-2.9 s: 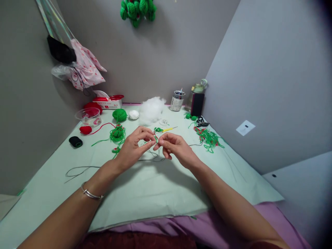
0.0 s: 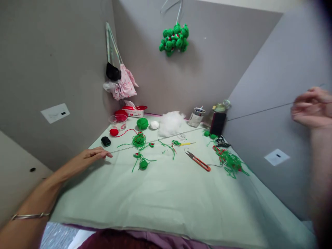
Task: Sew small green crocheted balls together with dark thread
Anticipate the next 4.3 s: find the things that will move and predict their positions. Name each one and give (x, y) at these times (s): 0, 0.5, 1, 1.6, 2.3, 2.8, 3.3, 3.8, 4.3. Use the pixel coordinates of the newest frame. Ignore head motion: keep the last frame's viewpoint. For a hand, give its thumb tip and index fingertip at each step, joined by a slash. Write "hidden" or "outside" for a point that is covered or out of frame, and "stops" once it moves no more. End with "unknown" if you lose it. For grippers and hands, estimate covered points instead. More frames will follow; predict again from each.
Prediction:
dark thread with needle: (200, 129) (172, 135) (178, 161) (164, 166) (163, 165) (169, 166) (166, 166) (169, 167) (161, 166)

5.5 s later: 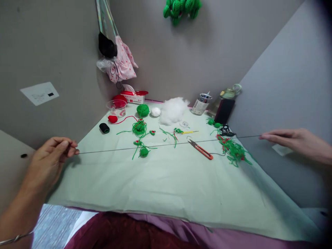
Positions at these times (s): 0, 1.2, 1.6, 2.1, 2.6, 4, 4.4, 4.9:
small green crocheted ball: (144, 152) (144, 152) (144, 152) (163, 137) (167, 135) (166, 136) (170, 141) (170, 142)
dark thread with needle: (169, 145) (178, 158) (164, 162) (171, 161) (175, 162) (164, 162) stops
left hand: (74, 141)/(74, 144) (102, 158)/(100, 163) (142, 154)/(147, 151) (164, 141)/(165, 132) (168, 138)/(170, 132) (166, 134)/(165, 131) (169, 139)/(169, 135) (171, 145)/(170, 135)
right hand: (262, 139)/(260, 140) (297, 107)/(301, 117) (176, 145)/(176, 149) (182, 135)/(181, 137) (187, 138)/(187, 141) (172, 150)/(172, 153) (173, 149)/(173, 152) (176, 149)/(173, 151)

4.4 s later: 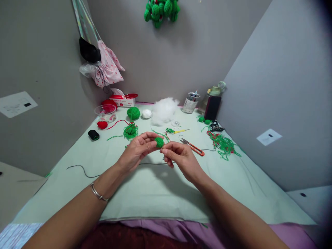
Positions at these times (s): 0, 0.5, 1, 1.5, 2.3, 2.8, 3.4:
small green crocheted ball: (159, 142) (159, 143) (161, 147) (163, 151) (160, 148) (163, 157) (162, 154)
dark thread with needle: (155, 164) (156, 163) (157, 164) (157, 164) (156, 164) (157, 167) (162, 163)
left hand: (157, 140)/(158, 137) (159, 147)/(158, 137) (162, 154)/(157, 142) (164, 158)/(160, 146) (160, 155)/(156, 143) (163, 164)/(158, 152) (163, 161)/(162, 148)
right hand: (161, 150)/(162, 154) (165, 150)/(162, 153) (162, 150)/(164, 153) (163, 153)/(164, 149) (165, 156)/(160, 155) (165, 160)/(166, 157) (163, 156)/(163, 155)

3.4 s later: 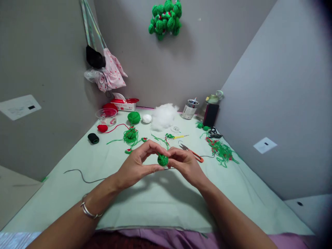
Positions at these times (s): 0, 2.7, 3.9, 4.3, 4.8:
small green crocheted ball: (163, 160) (149, 141) (157, 148) (157, 149) (155, 151)
dark thread with needle: (163, 169) (186, 169) (169, 158) (167, 161) (161, 163)
left hand: (164, 168)/(163, 155) (151, 137)/(152, 135) (158, 154)/(157, 146) (156, 154)/(159, 146) (155, 155)/(156, 152)
right hand: (164, 162)/(163, 162) (199, 164)/(197, 161) (164, 146)/(165, 152) (164, 148)/(162, 152) (160, 149)/(160, 151)

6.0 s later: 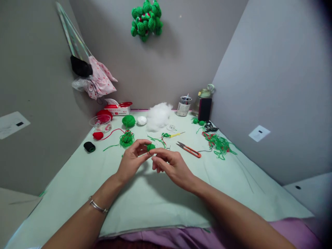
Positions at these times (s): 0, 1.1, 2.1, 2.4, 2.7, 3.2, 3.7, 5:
small green crocheted ball: (150, 147) (140, 140) (144, 143) (144, 143) (146, 145) (147, 146) stops
dark thread with needle: (157, 165) (158, 165) (155, 167) (151, 168) (154, 165) stops
left hand: (153, 153)/(150, 144) (141, 142)/(140, 136) (145, 144)/(144, 139) (146, 146)/(145, 139) (148, 148)/(148, 141) (150, 150)/(148, 142) (150, 151)/(147, 144) (150, 150)/(148, 147)
right hand: (152, 158)/(146, 155) (156, 153)/(155, 156) (159, 151)/(156, 150) (154, 153)/(153, 154) (155, 153)/(156, 158) (154, 155)/(152, 161) (153, 156)/(153, 164) (152, 156)/(150, 161)

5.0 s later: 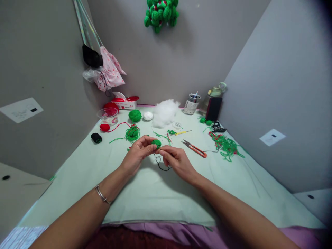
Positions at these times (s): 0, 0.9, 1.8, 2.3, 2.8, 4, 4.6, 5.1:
small green crocheted ball: (157, 143) (155, 141) (162, 149) (157, 144) (156, 143) (153, 140) (157, 144) (159, 148)
dark thread with needle: (160, 162) (159, 160) (167, 156) (159, 152) (159, 150) (157, 151) (160, 153) (165, 156)
left hand: (158, 145)/(156, 142) (158, 144)/(153, 138) (164, 153)/(163, 147) (160, 147)/(155, 142) (158, 145)/(154, 141) (155, 143)/(151, 139) (158, 147)/(155, 142) (162, 151)/(162, 145)
right hand: (160, 152)/(156, 156) (158, 154)/(163, 160) (165, 146)/(165, 150) (159, 152)/(160, 153) (159, 150)/(159, 148) (160, 151)/(155, 148) (161, 150)/(161, 152) (165, 147)/(163, 149)

